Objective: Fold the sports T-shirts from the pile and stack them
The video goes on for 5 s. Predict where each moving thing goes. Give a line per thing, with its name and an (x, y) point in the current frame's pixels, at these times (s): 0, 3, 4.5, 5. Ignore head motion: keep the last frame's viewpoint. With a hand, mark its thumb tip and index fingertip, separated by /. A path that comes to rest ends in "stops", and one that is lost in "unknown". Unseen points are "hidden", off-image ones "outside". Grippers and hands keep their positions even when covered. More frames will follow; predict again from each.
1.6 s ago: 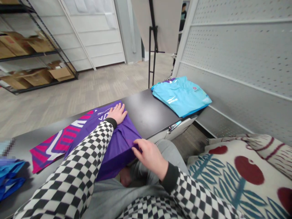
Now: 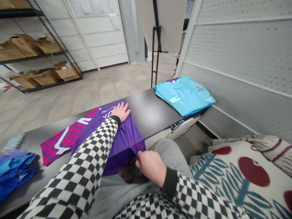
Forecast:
purple T-shirt with pink stripes: (118, 137) (110, 140) (114, 139) (115, 138)
left hand: (130, 109)/(127, 104) (85, 113)/(82, 116) (99, 115)/(98, 112) (99, 116)/(99, 111)
right hand: (140, 160)/(140, 161) (152, 157)/(148, 152) (125, 127)/(124, 124) (125, 128)/(123, 122)

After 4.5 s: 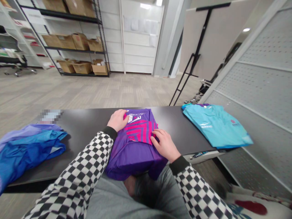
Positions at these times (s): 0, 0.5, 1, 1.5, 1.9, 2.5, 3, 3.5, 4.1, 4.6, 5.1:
purple T-shirt with pink stripes: (136, 144) (136, 143) (140, 142) (141, 141) (141, 141) (141, 141) (141, 141) (138, 138) (141, 142) (142, 145) (143, 145)
left hand: (128, 116)/(127, 112) (127, 117)/(126, 111) (131, 119)/(131, 113) (130, 119)/(130, 115) (125, 116)/(125, 111) (125, 116)/(124, 111) (125, 116)/(123, 110) (127, 115)/(126, 109) (126, 130)/(129, 129) (126, 130)/(129, 128) (131, 135)/(133, 133)
right hand: (151, 137)/(150, 132) (151, 137)/(149, 131) (152, 121)/(150, 118) (152, 111)/(150, 109) (149, 111)/(148, 108) (151, 111)/(150, 108) (153, 111)/(151, 108) (150, 130)/(147, 128) (112, 167)/(115, 168) (131, 175)/(135, 168) (128, 169)/(128, 169)

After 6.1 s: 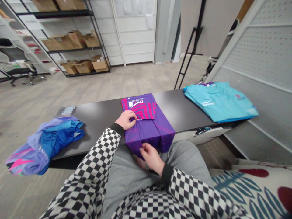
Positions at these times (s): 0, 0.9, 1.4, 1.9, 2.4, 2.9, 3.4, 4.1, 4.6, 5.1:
purple T-shirt with pink stripes: (147, 124) (145, 124) (146, 125) (146, 128) (149, 139) (151, 143) (143, 123) (143, 115) (143, 114) (140, 110)
left hand: (135, 121)/(136, 121) (150, 158)/(152, 160) (137, 153)/(134, 145) (141, 162)/(141, 158) (138, 178)/(135, 167) (129, 200)/(140, 185) (122, 140)/(125, 140) (127, 102)/(128, 99) (122, 98)/(120, 96) (133, 132)/(138, 124)
right hand: (140, 148)/(139, 149) (154, 147)/(155, 152) (165, 152)/(169, 156) (167, 157)/(165, 154) (178, 169)/(174, 164) (195, 184)/(183, 169) (176, 130)/(174, 130) (151, 96)/(151, 95) (152, 92)/(153, 88) (158, 120)/(152, 113)

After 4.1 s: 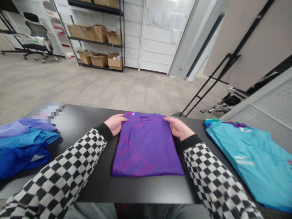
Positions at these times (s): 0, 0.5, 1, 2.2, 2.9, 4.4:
purple T-shirt with pink stripes: (146, 145) (146, 141) (145, 144) outside (139, 165) (134, 148)
left hand: (129, 121)/(132, 116) (124, 113)/(124, 108) (124, 181)/(136, 169) unknown
right hand: (163, 120)/(163, 118) (165, 115)/(167, 109) (168, 169)/(161, 156) outside (167, 132)/(167, 132) (181, 171)/(174, 164)

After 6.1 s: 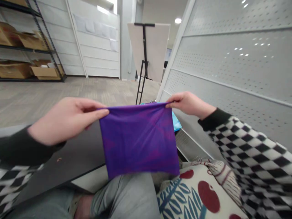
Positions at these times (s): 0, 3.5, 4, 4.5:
purple T-shirt with pink stripes: (140, 140) (156, 122) stops
left hand: (109, 110)/(104, 110) outside outside unknown

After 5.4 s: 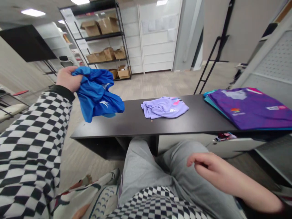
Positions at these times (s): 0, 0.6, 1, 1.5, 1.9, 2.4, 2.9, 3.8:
lavender T-shirt: (164, 108) (164, 108) (163, 107) (165, 110) (163, 111) (165, 111) (166, 116) (178, 129)
blue T-shirt: (97, 92) (102, 122) (108, 122) (108, 122) (108, 121) (102, 126) stops
left hand: (84, 75)/(81, 74) (118, 125)/(114, 120) (112, 126)/(110, 121) (113, 127)/(113, 124) (120, 125)/(115, 118) (156, 118)/(158, 115) (149, 123)/(152, 121) (158, 90)/(155, 94)
right hand: (195, 167)/(189, 169) (169, 125)/(163, 121) (168, 119)/(169, 111) (171, 117)/(171, 119) (172, 117)/(170, 112) (188, 110)/(181, 113) (173, 132)/(176, 119) (211, 126)/(209, 120)

